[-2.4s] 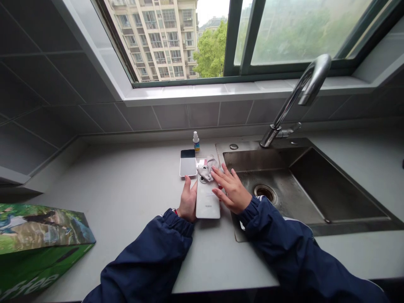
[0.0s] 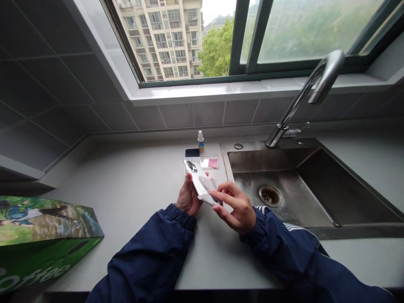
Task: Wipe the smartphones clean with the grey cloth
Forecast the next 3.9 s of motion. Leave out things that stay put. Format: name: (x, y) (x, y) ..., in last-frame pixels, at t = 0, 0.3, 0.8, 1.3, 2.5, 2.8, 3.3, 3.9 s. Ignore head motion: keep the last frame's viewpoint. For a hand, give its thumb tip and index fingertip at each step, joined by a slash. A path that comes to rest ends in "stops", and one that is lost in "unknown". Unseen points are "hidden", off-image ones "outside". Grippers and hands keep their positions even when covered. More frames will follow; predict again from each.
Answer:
white smartphone: (201, 182) (200, 182) (200, 182) (202, 176) (209, 191) (210, 193) (211, 196) (213, 201)
grey cloth: (208, 188) (207, 188) (210, 192) (214, 190) (227, 174) (223, 172) (210, 179) (216, 170)
left hand: (190, 171)/(204, 171) (192, 173)/(202, 170) (197, 177)/(199, 168) (198, 175)/(193, 162) (194, 174)/(224, 190) (199, 176)/(224, 191) (205, 179)/(221, 176) (207, 180)/(222, 174)
right hand: (216, 206)/(209, 192) (216, 200)/(211, 192) (215, 203)/(211, 197) (218, 195)/(212, 189) (229, 176)/(228, 178) (221, 187)/(217, 173) (214, 204)/(204, 189) (214, 197)/(211, 176)

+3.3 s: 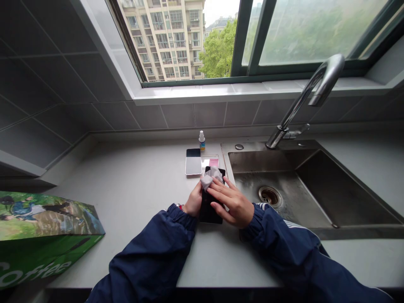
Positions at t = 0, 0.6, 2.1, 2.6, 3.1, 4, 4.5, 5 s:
grey cloth: (211, 178) (217, 169) (212, 181) (221, 174) (223, 173) (215, 184) (216, 172) (213, 176)
left hand: (206, 179)/(222, 176) (207, 179)/(223, 174) (200, 175)/(222, 174) (201, 175)/(228, 180) (200, 174)/(223, 170) (210, 187)/(221, 186) (202, 174)/(222, 172) (199, 173)/(222, 172)
right hand: (215, 203)/(205, 188) (215, 196)/(212, 176) (217, 197)/(212, 177) (219, 189)/(221, 167) (212, 203)/(213, 175) (224, 190)/(216, 179) (211, 202)/(210, 178) (210, 204)/(209, 178)

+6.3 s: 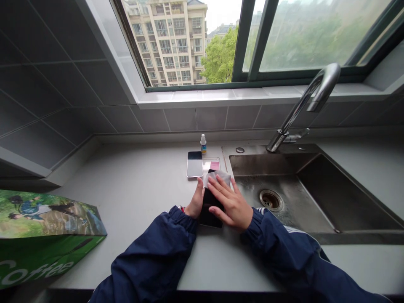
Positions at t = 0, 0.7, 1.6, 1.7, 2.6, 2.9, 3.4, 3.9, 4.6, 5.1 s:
grey cloth: (218, 181) (211, 189) (213, 188) (214, 183) (217, 180) (218, 172) (211, 191) (220, 173) (214, 186) (219, 179)
left hand: (201, 177)/(225, 178) (193, 175)/(222, 180) (196, 175)/(224, 181) stops
right hand: (211, 208)/(208, 184) (212, 219)/(202, 205) (211, 218)/(201, 202) (213, 209)/(204, 193) (214, 203)/(209, 182) (220, 193)/(216, 176) (209, 221)/(200, 201) (218, 194)/(218, 173) (211, 214)/(202, 197) (219, 196)/(213, 182)

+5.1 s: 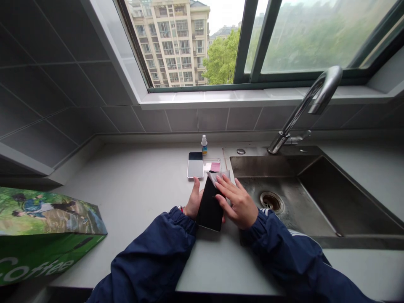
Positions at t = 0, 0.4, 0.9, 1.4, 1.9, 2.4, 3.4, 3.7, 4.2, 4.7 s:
white smartphone: (211, 202) (212, 203) (210, 197) (212, 201) (207, 192) (210, 196) (208, 190) (210, 192) (213, 199) (212, 197)
grey cloth: (220, 179) (217, 184) (217, 184) (218, 175) (205, 199) (208, 195) (206, 199) (213, 187) (217, 174) (212, 191)
left hand: (197, 177)/(225, 181) (199, 178)/(227, 183) (193, 175)/(224, 181) (197, 177)/(224, 178) (189, 175)/(219, 184) (194, 176)/(222, 184) (194, 174)/(223, 182) (200, 176)/(221, 180) (202, 177)/(226, 182) (193, 174)/(219, 177)
right hand: (219, 197)/(213, 183) (211, 212)/(205, 191) (221, 199)/(212, 192) (216, 200)/(214, 177) (205, 242)/(193, 215) (210, 234)/(198, 206) (211, 243)/(199, 216) (213, 213)/(206, 198) (219, 196)/(216, 176) (206, 230)/(199, 202)

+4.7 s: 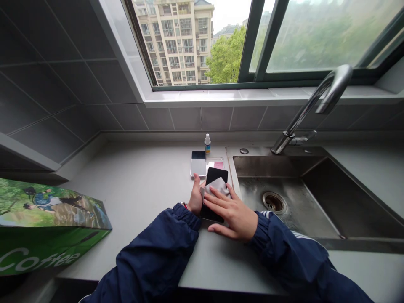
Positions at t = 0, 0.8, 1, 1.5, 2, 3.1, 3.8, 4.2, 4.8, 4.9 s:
grey cloth: (215, 189) (220, 174) (218, 182) (213, 194) (224, 170) (214, 196) (222, 176) (214, 194) (218, 184) (220, 175)
right hand: (209, 228)/(202, 200) (223, 194)/(218, 176) (220, 200)/(214, 185) (211, 225)/(202, 209) (224, 190)/(224, 172) (217, 215)/(211, 207) (225, 193)/(219, 179) (212, 224)/(204, 208) (220, 201)/(212, 187) (223, 195)/(219, 177)

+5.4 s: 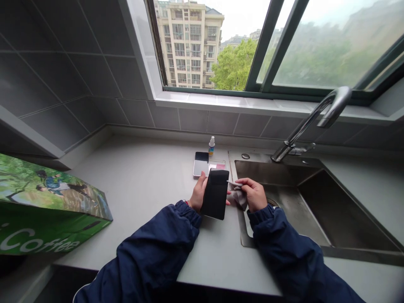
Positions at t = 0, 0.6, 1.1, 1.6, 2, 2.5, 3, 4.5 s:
white smartphone: (215, 194) (205, 184) (209, 188) (217, 195) (214, 198) (214, 194) (215, 194) (216, 198)
grey cloth: (238, 194) (222, 214) (232, 190) (232, 169) (217, 176) (216, 201) (216, 201) (219, 186)
left hand: (204, 171)/(226, 175) (199, 171)/(213, 173) (202, 171)/(221, 174) (209, 177)/(230, 184) (205, 175)/(220, 174) (203, 176)/(228, 183) (202, 177)/(224, 179) (205, 178)/(220, 178)
right hand: (240, 184)/(235, 183) (217, 202)/(214, 200) (237, 185)/(240, 175) (236, 176)/(233, 166) (209, 202)/(206, 181) (205, 237)/(204, 205) (206, 231)/(208, 201) (203, 211)/(211, 185)

